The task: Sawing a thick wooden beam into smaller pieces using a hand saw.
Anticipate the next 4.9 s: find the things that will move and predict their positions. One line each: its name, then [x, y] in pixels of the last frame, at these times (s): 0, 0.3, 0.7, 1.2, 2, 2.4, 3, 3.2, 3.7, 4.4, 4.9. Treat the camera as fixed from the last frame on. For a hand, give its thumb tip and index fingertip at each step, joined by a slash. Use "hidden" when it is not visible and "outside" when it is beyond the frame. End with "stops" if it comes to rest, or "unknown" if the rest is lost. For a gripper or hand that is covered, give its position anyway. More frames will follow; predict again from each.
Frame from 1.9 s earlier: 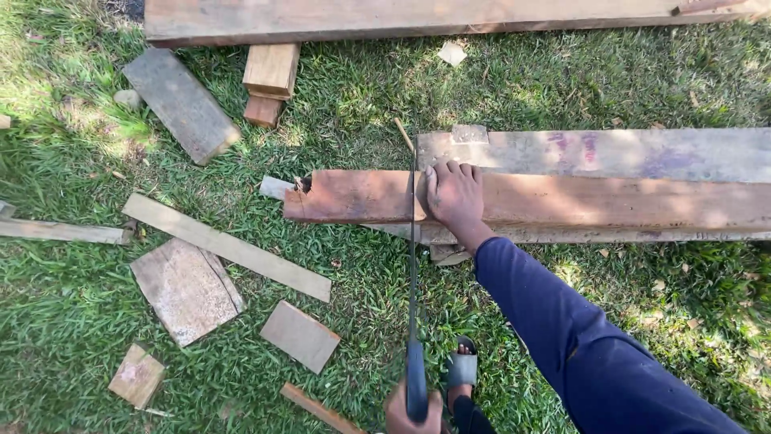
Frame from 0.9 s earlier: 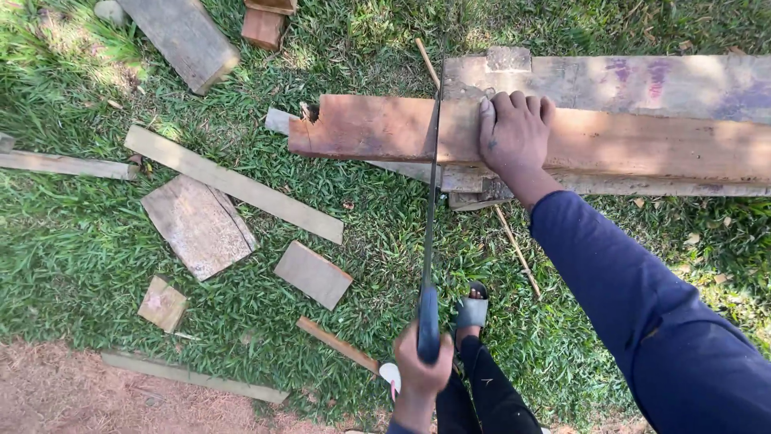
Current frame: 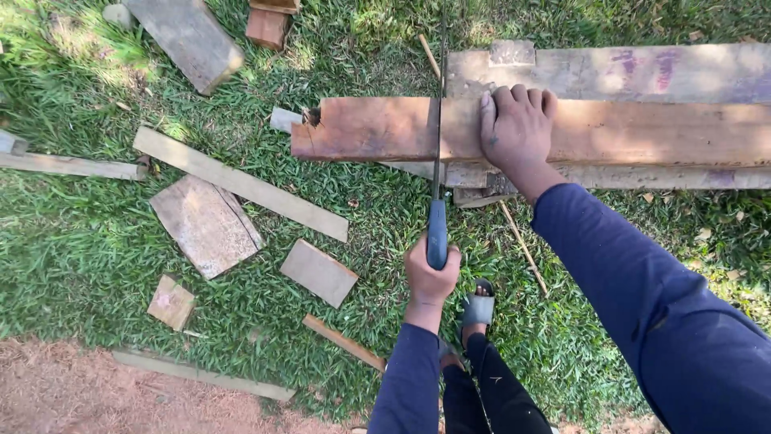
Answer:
hand saw with dark blue handle: [438, 147] [433, 251] [436, 139] [429, 232] [426, 213] [433, 167] [431, 154] [428, 200] [429, 151] [427, 156] [426, 206]
thick reddish wooden beam with broken end: [531, 131] [525, 129] [536, 130] [532, 129] [529, 131] [523, 129] [520, 125] [519, 128] [530, 124] [524, 126] [509, 130]
left hand: [450, 243]/[443, 245] [451, 356]/[444, 347] [449, 205]/[443, 204] [441, 336]/[435, 324] [439, 314]/[433, 308] [447, 248]/[439, 253] [442, 225]/[436, 231] [444, 293]/[436, 297] [440, 223]/[433, 231] [441, 231]/[433, 232] [437, 304]/[435, 304]

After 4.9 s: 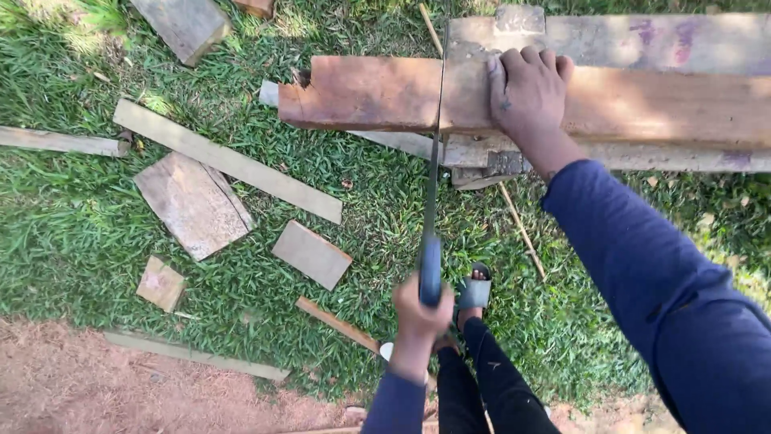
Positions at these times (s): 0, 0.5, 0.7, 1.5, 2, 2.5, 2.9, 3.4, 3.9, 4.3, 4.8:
hand saw with dark blue handle: [434, 181] [443, 114] [444, 111] [443, 143] [442, 131] [437, 183] [442, 138] [440, 113] [436, 156] [437, 168] [439, 211]
thick reddish wooden beam with broken end: [525, 100] [524, 100] [531, 102] [544, 106] [550, 105] [535, 104] [532, 105] [537, 100] [532, 105] [540, 116] [535, 162]
left hand: [444, 283]/[441, 283] [456, 195]/[449, 201] [459, 196]/[452, 200] [464, 237]/[456, 241] [453, 218]/[447, 218] [455, 291]/[445, 285] [461, 238]/[452, 238] [455, 200]/[448, 206] [455, 252]/[445, 245] [454, 269]/[448, 266] [452, 354]/[446, 346]
right hand: [493, 62]/[503, 66] [493, 62]/[504, 69] [494, 65]/[504, 69] [491, 73]/[502, 76] [491, 74]/[501, 74] [491, 70]/[502, 73] [493, 67]/[503, 74] [492, 62]/[502, 69] [489, 68]/[497, 74] [493, 85]/[507, 81] [476, 191]/[494, 171]

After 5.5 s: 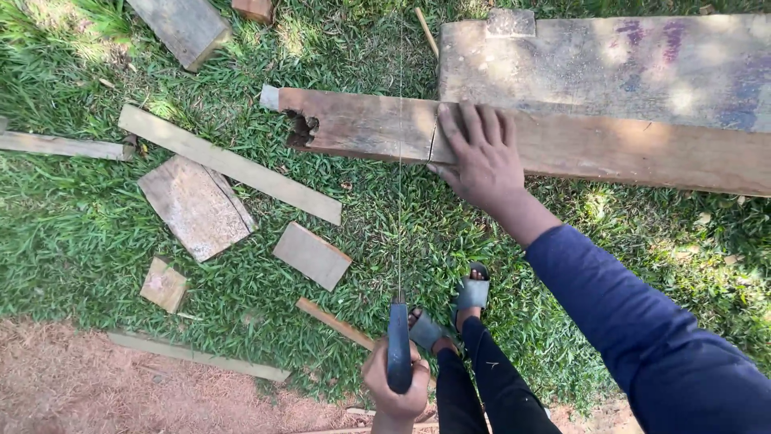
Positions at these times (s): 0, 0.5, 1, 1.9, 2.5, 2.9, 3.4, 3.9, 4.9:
hand saw with dark blue handle: [400, 217] [394, 204] [409, 197] [415, 182] [427, 198] [433, 182] [431, 160] [431, 166] [435, 160]
thick reddish wooden beam with broken end: [525, 142] [533, 143] [529, 122] [521, 102] [517, 106] [523, 103] [518, 84] [517, 94] [528, 90]
left hand: [416, 362]/[410, 355] [411, 349]/[406, 343] [423, 335]/[416, 333] [420, 324]/[416, 319] [435, 343]/[429, 339] [459, 318]/[450, 316] [453, 287]/[447, 283] [465, 293]/[460, 282] [466, 286]/[458, 287]
right hand: [432, 167]/[442, 105] [471, 176]/[492, 99] [480, 140]/[488, 68] [472, 116]/[489, 63] [506, 139]/[484, 57] [497, 139]/[480, 51] [469, 118]/[484, 33] [464, 130]/[478, 63] [460, 121]/[502, 59]

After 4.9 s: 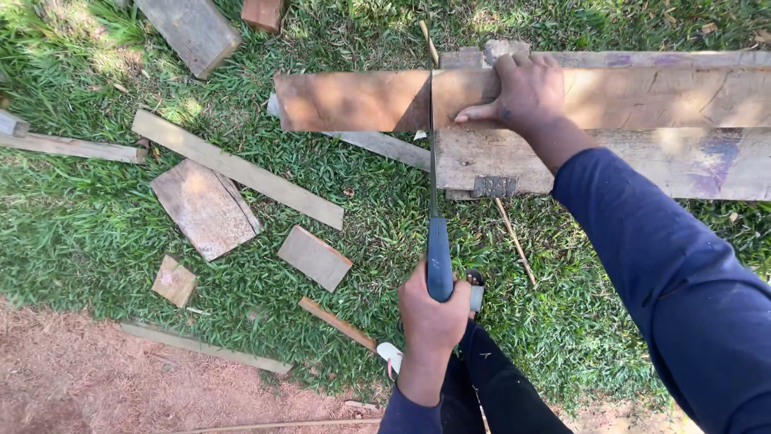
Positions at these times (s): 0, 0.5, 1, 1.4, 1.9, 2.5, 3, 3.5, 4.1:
hand saw with dark blue handle: [434, 157] [430, 172] [425, 173] [425, 175] [423, 177] [420, 168] [346, 135] outside [287, 12]
thick reddish wooden beam with broken end: [524, 99] [521, 117] [524, 123] [520, 126] [504, 120] [495, 115] [552, 136] [542, 143] [540, 138]
left hand: [460, 277]/[451, 278] [456, 274]/[445, 282] [454, 282]/[443, 286] [435, 287]/[426, 284] [442, 287]/[430, 288] [435, 283]/[428, 290] [390, 281]/[374, 281] [337, 88]/[314, 85] [332, 90]/[313, 96]
right hand: [460, 125]/[500, 70] [472, 145]/[494, 76] [460, 160]/[477, 76] [457, 150]/[487, 81] [456, 92]/[481, 88] [458, 89]/[480, 85] [444, 108]/[467, 99] [449, 120]/[471, 113] [455, 117]/[475, 103]

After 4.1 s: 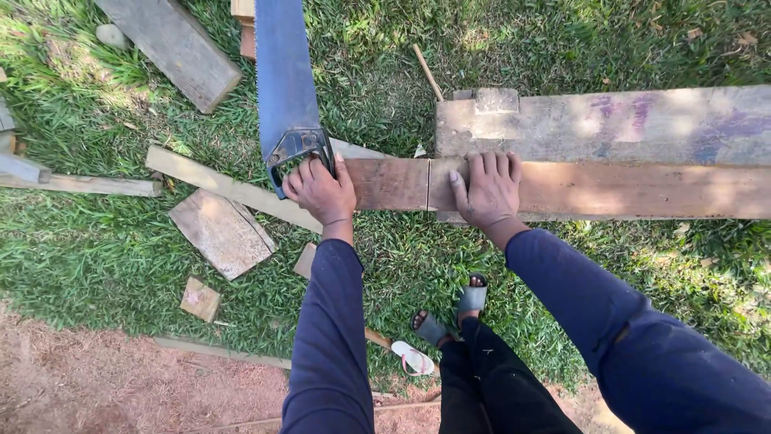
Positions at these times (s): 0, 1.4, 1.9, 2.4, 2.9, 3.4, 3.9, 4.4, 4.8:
hand saw with dark blue handle: [289, 87] [294, 77] [301, 96] [422, 228] [427, 218] [426, 203] [428, 211] [426, 202] [427, 201]
thick reddish wooden beam with broken end: [532, 188] [539, 185] [539, 175] [523, 163] [519, 161] [515, 153] [515, 166] [516, 164] [514, 159]
left hand: [337, 151]/[319, 157] [343, 152]/[326, 164] [353, 179]/[332, 181] [434, 322]/[428, 323] [441, 319]/[435, 320] [443, 307]/[436, 315] [443, 314]/[436, 325] [438, 298]/[435, 312] [456, 284]/[446, 282]
right hand: [453, 171]/[471, 154] [539, 154]/[557, 167] [542, 139]/[559, 157] [543, 127]/[559, 143] [540, 124]/[558, 140] [535, 123]/[552, 137] [461, 138]/[485, 136] stops

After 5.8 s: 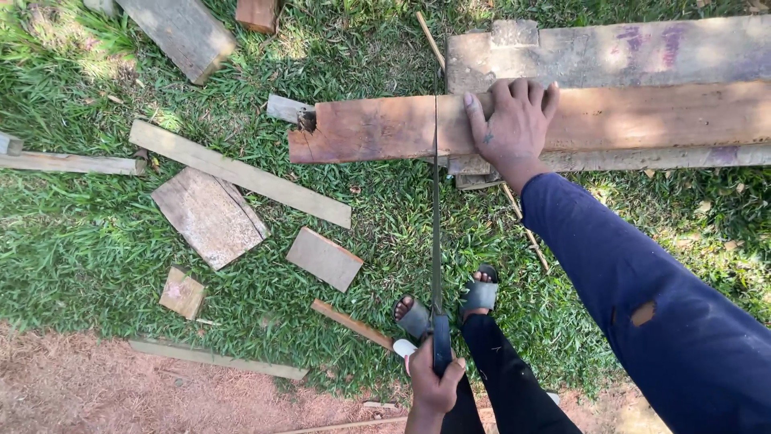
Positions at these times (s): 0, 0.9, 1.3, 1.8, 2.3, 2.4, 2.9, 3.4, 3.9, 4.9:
hand saw with dark blue handle: [436, 235] [434, 218] [438, 119] [434, 229] [436, 138] [435, 149] [435, 134] [433, 198] [436, 101] [438, 154]
left hand: [461, 349]/[452, 348] [455, 327]/[449, 327] [460, 188]/[451, 198] [454, 322]/[449, 316] [455, 213]/[448, 217] [452, 231]/[446, 232] [452, 220]/[445, 225] [451, 299]/[446, 297] [457, 159]/[450, 174] [455, 235]/[449, 236]
right hand: [469, 97]/[497, 92] [469, 92]/[498, 88] [467, 94]/[497, 85] [469, 92]/[495, 87] [469, 88]/[496, 85] [469, 86]/[495, 84] [469, 89]/[495, 82] [468, 87]/[494, 85] [471, 85]/[496, 80] [475, 83]/[500, 84]

